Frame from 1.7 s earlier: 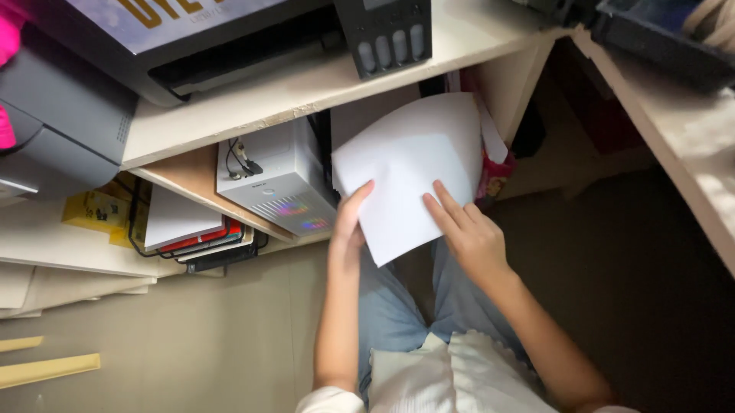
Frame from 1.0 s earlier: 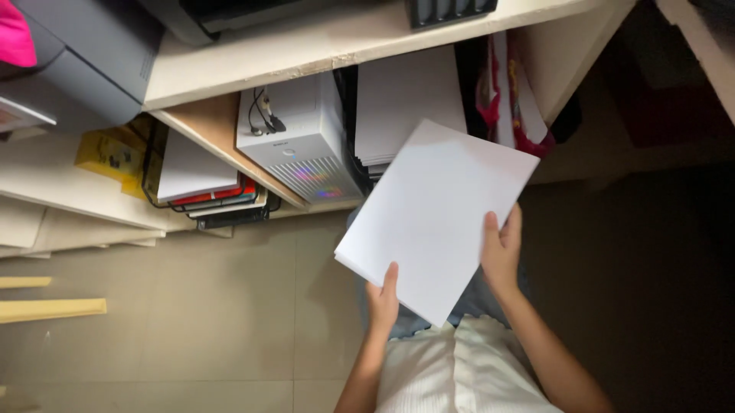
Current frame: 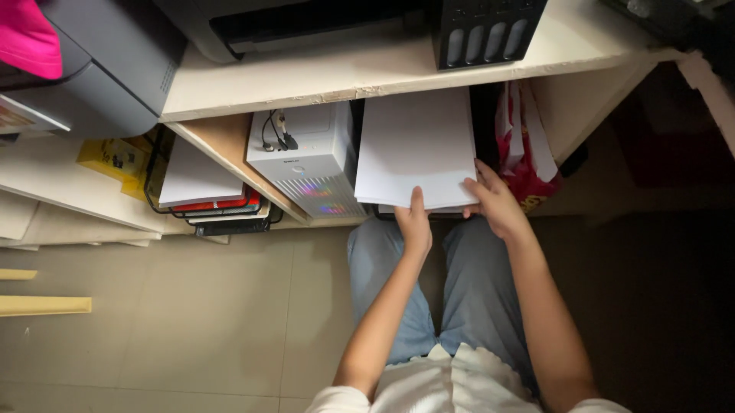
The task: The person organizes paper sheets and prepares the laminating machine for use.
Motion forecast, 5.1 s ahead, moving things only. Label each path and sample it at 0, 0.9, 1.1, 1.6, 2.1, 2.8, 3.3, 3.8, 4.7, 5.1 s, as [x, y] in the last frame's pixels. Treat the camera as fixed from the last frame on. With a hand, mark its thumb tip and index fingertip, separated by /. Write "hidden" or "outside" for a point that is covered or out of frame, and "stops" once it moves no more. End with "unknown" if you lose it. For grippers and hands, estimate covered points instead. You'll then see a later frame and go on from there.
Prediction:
stack of white paper sheets: [416, 140] [424, 128] stops
red and white paper ream package: [527, 149] [527, 149] [527, 149] [521, 150] [518, 138] [521, 134] [516, 128] [512, 122] stops
left hand: [417, 191]/[412, 182] [411, 191]/[416, 188] [462, 175]/[465, 161] [514, 143]/[529, 122] [525, 163]/[533, 145] [520, 175]/[522, 154] [516, 172]/[521, 155] [503, 178]/[511, 154] [509, 173]/[523, 153] [508, 175]/[519, 149]
right hand: [468, 177]/[473, 161] [474, 162]/[484, 144] [511, 194]/[518, 184] [507, 197]/[519, 193] [510, 191]/[505, 191] [531, 169]/[546, 157] [525, 170]/[530, 163] [512, 171]/[512, 164] [515, 167]/[530, 161] [520, 168]/[533, 153]

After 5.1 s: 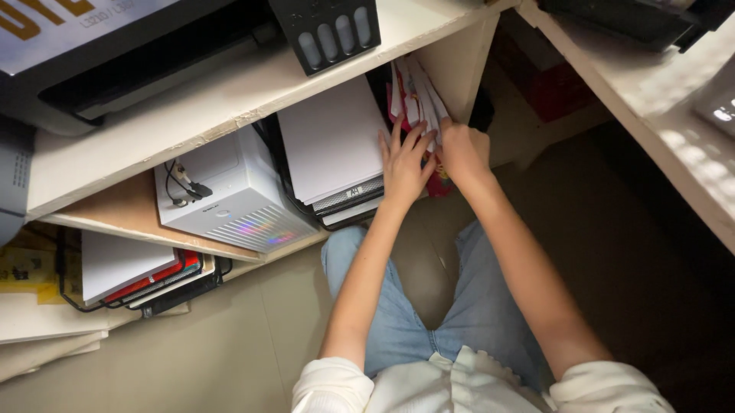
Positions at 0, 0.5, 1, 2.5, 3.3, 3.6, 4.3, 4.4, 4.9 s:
stack of white paper sheets: hidden hidden hidden [366, 158] [416, 295] [421, 296] [416, 267] [415, 264] [412, 257]
red and white paper ream package: [418, 110] [415, 110] [420, 115] [443, 131] [442, 139] stops
left hand: [432, 158]/[432, 132] [435, 162]/[427, 130] [450, 172]/[432, 127] [319, 185]/[322, 167] [344, 281]/[352, 272] [361, 279]/[358, 267] [354, 251]/[341, 235] [355, 247]/[341, 233] [349, 231]/[342, 218]
right hand: [441, 148]/[447, 131] [443, 131]/[445, 133] [436, 130]/[449, 128] [446, 179]/[457, 167] [457, 262]/[445, 245] [462, 270]/[451, 251] [458, 250]/[452, 223] [455, 249]/[451, 224] [452, 243]/[447, 218]

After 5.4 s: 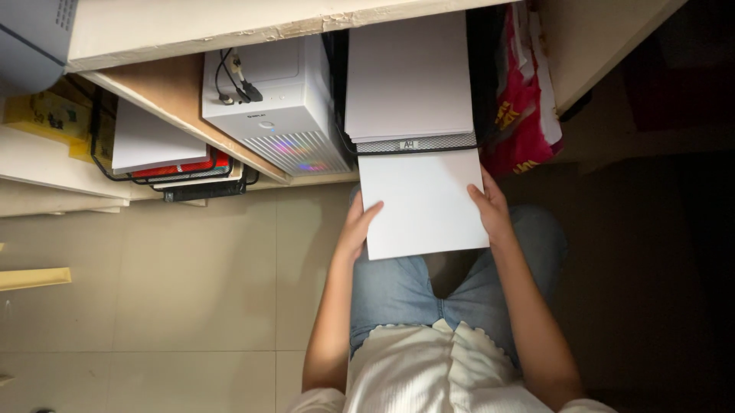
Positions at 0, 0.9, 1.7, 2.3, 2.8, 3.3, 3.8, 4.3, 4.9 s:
stack of white paper sheets: [423, 201] [415, 165] hidden hidden hidden hidden hidden hidden hidden
red and white paper ream package: [524, 101] [524, 101] [524, 101] [524, 101] [527, 90] [529, 80] [526, 74] [526, 69] [518, 64]
left hand: [381, 204]/[377, 188] [371, 166]/[367, 147] [368, 156]/[359, 144] [367, 153]/[354, 149] [494, 149]/[496, 139] [521, 73]/[529, 54] [530, 65]/[503, 33] [529, 53]/[508, 48] [526, 69]/[506, 68]
right hand: [468, 186]/[472, 163] [475, 163]/[464, 170] [466, 143]/[465, 146] [467, 145]/[467, 154] [500, 158]/[511, 159] [511, 142]/[519, 136] [505, 133]/[518, 127] [507, 124]/[510, 120] [489, 116]/[500, 111]

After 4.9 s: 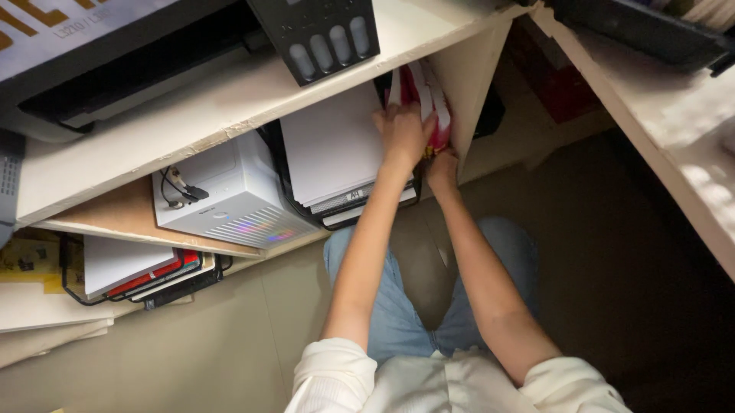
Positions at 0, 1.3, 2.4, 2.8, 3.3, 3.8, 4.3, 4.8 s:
red and white paper ream package: [431, 110] [424, 110] [451, 138] stops
left hand: [434, 117]/[417, 119] [412, 135]/[407, 128] [393, 191]/[393, 160] [409, 201]/[416, 138] unknown
right hand: [427, 155]/[436, 148] [437, 154]/[442, 153] [402, 188]/[404, 175] [424, 188]/[429, 169] unknown

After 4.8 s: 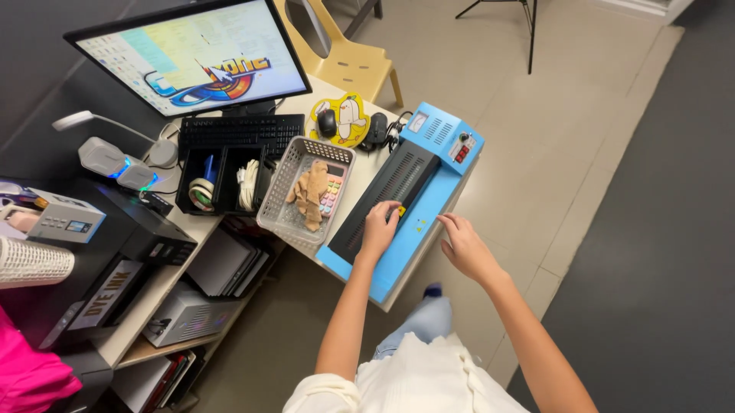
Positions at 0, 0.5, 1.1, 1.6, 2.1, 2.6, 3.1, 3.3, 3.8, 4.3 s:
coiled black power cord: [396, 130] [396, 130] [397, 117] [399, 115] [432, 80] [429, 107] [426, 117] [426, 110] stops
left hand: [396, 211]/[398, 204] [398, 142]/[388, 127] [399, 126]/[390, 120] [426, 123]/[415, 107] [427, 115]/[408, 103] [430, 124]/[407, 123] [428, 136]/[408, 128] [428, 130]/[405, 122] [423, 132]/[402, 136] [379, 202]/[372, 204]
right hand: [442, 242]/[438, 216] [458, 160]/[448, 139] [454, 111]/[439, 98] [424, 120]/[406, 114] [445, 92]/[438, 82] [451, 116]/[439, 119] [441, 118]/[432, 100] [435, 119]/[424, 92] [431, 111]/[414, 94] [435, 108]/[428, 107]

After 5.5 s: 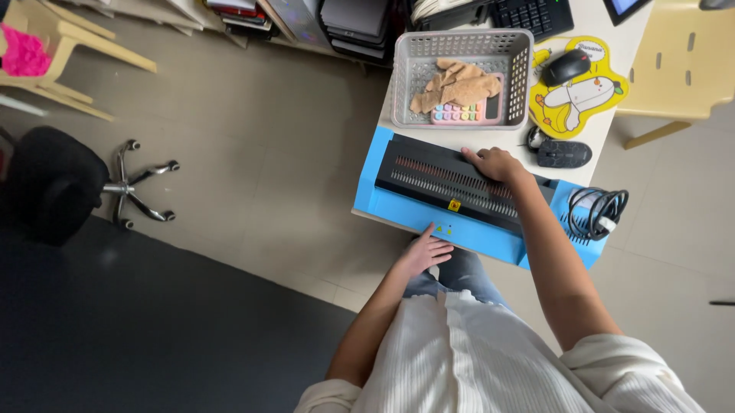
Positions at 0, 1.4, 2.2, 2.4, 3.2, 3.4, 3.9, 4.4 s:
blue and black laminating machine: [479, 200] [479, 197] [478, 198] [478, 198] [453, 209] [432, 214] [379, 224] [319, 232]
left hand: [431, 224]/[446, 239] [443, 225]/[452, 240] [439, 227]/[446, 232] [440, 227]/[447, 233] [419, 230]/[434, 226] [399, 236]/[417, 229] [353, 246]/[371, 233] [300, 258]/[324, 251]
right hand: [465, 150]/[478, 162] [467, 158]/[485, 172] [463, 162]/[482, 172] [462, 162]/[479, 174] [434, 178]/[456, 192] [406, 186]/[428, 197] [345, 202]/[373, 209] [277, 213]/[312, 211]

